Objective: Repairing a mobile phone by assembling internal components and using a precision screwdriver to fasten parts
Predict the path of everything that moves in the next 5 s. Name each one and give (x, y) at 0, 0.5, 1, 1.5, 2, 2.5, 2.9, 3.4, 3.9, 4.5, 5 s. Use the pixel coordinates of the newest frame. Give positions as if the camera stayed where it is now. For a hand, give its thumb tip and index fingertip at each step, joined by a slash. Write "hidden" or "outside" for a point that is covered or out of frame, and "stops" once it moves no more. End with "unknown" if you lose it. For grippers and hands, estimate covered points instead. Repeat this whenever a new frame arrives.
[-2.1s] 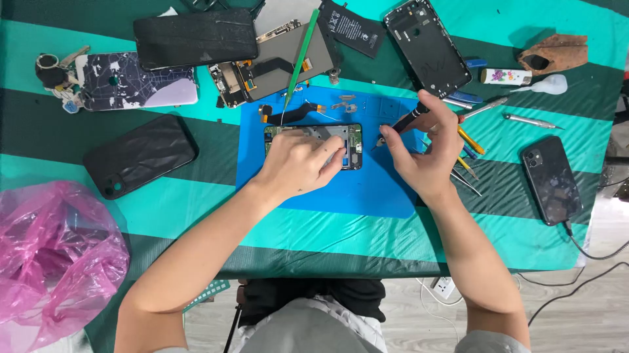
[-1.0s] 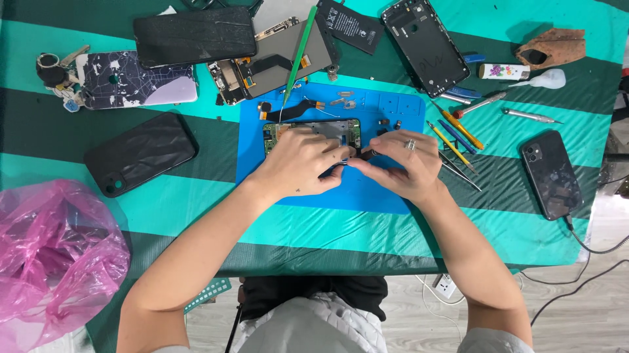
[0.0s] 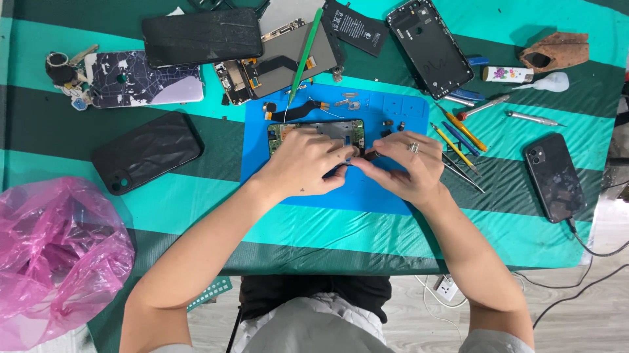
black precision screwdriver: (374, 154) (370, 155) (366, 157) (364, 159) (363, 159) (363, 160) (363, 160) (367, 154) (368, 155) (398, 135) (447, 112)
right hand: (357, 157)/(376, 145) (355, 163)/(359, 162) (360, 164)/(363, 148) (362, 165)/(363, 154) (354, 163)/(354, 149) (359, 161)/(356, 151) (361, 164)/(357, 149) (358, 157)/(361, 141) (359, 156)/(363, 138) (373, 143)/(400, 114) (421, 115)/(447, 118)

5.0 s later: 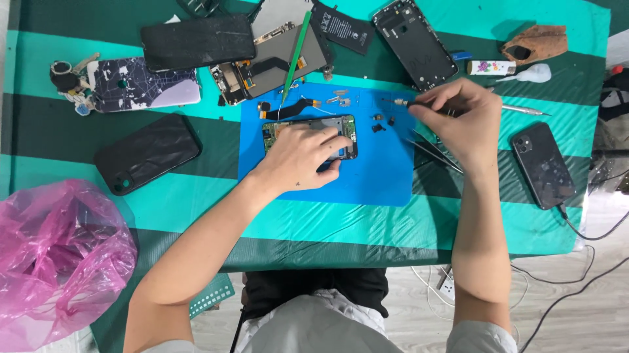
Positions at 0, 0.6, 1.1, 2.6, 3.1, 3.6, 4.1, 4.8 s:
opened phone chassis with silver plate: (310, 139) (310, 139) (311, 139) (311, 140) (313, 146) (313, 147) (314, 147) (316, 156)
black precision screwdriver: (432, 104) (414, 109) hidden (396, 167) (388, 165) stops
small green circuit board: (350, 128) (350, 128) (350, 128) (350, 128) (353, 137) (354, 142) (365, 139) (390, 142)
left hand: (339, 160)/(346, 148) (340, 161)/(347, 150) (340, 160)/(348, 147) (338, 159)/(347, 118) (338, 168)/(349, 120) (339, 171)/(350, 121) (338, 171)/(349, 124) (334, 135)/(335, 137)
right hand: (409, 109)/(434, 109) (421, 116)/(400, 101) (413, 114)/(395, 106) (375, 152)/(377, 136) (358, 168)/(360, 137) (360, 169)/(356, 125) (370, 129)/(374, 101) (393, 135)/(385, 106)

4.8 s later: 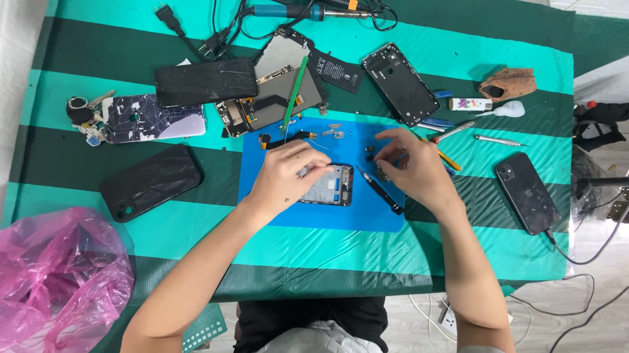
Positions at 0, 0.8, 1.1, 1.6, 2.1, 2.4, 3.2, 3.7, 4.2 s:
opened phone chassis with silver plate: (313, 183) (309, 182) (309, 182) (310, 181) (310, 179) (312, 179) (318, 188) (358, 124) (336, 153)
green motherboard with copper shield: hidden hidden hidden hidden hidden hidden (285, 162) (354, 89) (340, 125)
small black speaker module: (346, 196) (345, 194) (346, 194) (346, 194) (351, 191) (394, 165) hidden hidden hidden
left hand: (330, 163)/(330, 165) (335, 206)/(335, 167) (337, 206)/(335, 166) (338, 207)/(336, 166) (339, 205)/(337, 165) (339, 206)/(339, 164) (332, 211)/(359, 173) (330, 164)/(289, 109) (322, 151)/(320, 127)
right hand: (385, 164)/(376, 137) (348, 201)/(348, 185) (349, 206)/(348, 188) (350, 206)/(348, 186) (346, 194)/(344, 183) (394, 157)/(386, 152) (352, 178)/(348, 150) (369, 159)/(379, 121) (348, 173)/(367, 131)

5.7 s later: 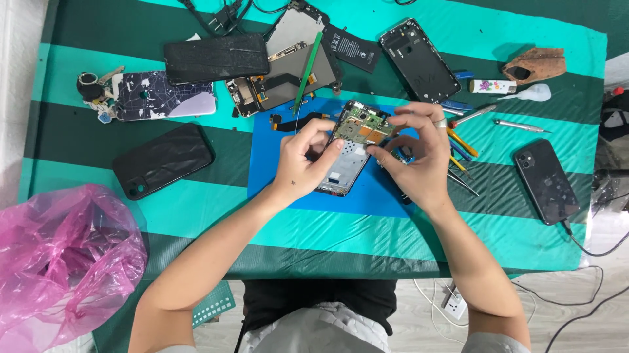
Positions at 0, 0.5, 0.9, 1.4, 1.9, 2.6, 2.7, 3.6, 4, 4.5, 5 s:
opened phone chassis with silver plate: (348, 150) (348, 155) (332, 168) (328, 177) stops
green motherboard with copper shield: (366, 126) (373, 123) (382, 124) (375, 133) (354, 139) (356, 151) (356, 150) (358, 149) (357, 150) (356, 145) (354, 138)
left hand: (338, 141)/(339, 135) (338, 141)/(341, 130) (328, 142)/(340, 136) (353, 163)/(343, 118) (357, 165)/(353, 114) (341, 158)/(370, 137) (340, 157)/(370, 136) (342, 159)/(371, 136) (339, 157)/(371, 137) (338, 149)/(370, 133) (333, 146)/(366, 127)
right hand: (369, 144)/(391, 119) (403, 129)/(404, 119) (411, 126)/(413, 114) (399, 137)/(401, 127) (366, 167)/(369, 144) (376, 140)/(376, 132) (374, 140)/(375, 133) (375, 148)/(375, 147) (376, 148)/(373, 152) (377, 144)/(376, 143) (383, 143)/(395, 123)

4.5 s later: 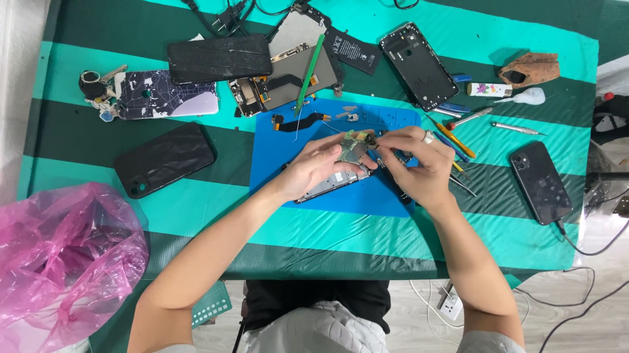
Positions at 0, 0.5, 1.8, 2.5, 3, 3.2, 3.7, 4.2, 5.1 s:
green motherboard with copper shield: (357, 146) (355, 138) (341, 125) (364, 151) (368, 153) (353, 134) (345, 136) (346, 136) (337, 129)
left hand: (340, 149)/(371, 134) (335, 146)/(367, 128) (317, 128)/(345, 112) (365, 185)/(365, 120) (365, 185)/(370, 126) (341, 150)/(361, 118) (319, 132)/(357, 119) (319, 132)/(356, 121) (344, 148)/(344, 121)
right hand: (377, 144)/(377, 143) (384, 144)/(395, 124) (386, 133)/(379, 138) (373, 147)/(375, 143) (376, 148)/(384, 148) (382, 143)/(387, 144) (382, 150)/(387, 149) (382, 148)/(385, 144) (390, 170)/(400, 158)

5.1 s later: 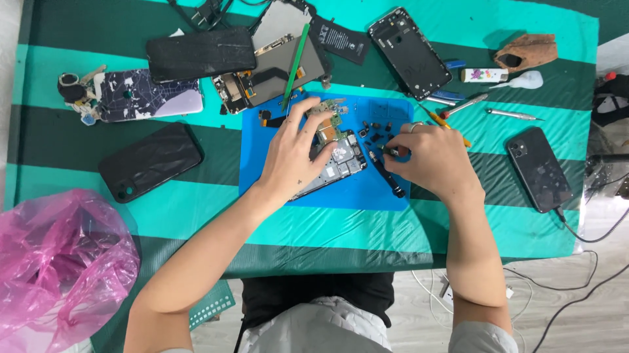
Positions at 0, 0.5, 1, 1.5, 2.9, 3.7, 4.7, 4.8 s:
opened phone chassis with silver plate: (325, 170) (325, 170) (326, 162) (327, 168) (335, 103) (347, 90) stops
green motherboard with copper shield: (327, 124) (325, 120) (313, 114) stops
small black speaker module: (403, 151) (409, 146) (408, 149) (407, 136) (368, 134) (347, 145) stops
left hand: (335, 142)/(333, 115) (331, 137)/(328, 116) (351, 172)/(318, 143) (355, 194)/(326, 148) (327, 129)/(318, 100) (328, 140)/(328, 96) (338, 149)/(330, 97) (339, 149)/(331, 97)
right hand: (383, 163)/(393, 150) (392, 147)/(397, 140) (395, 152)/(400, 141) (393, 132)/(388, 116) (377, 135)/(379, 122) (358, 150)/(360, 139) stops

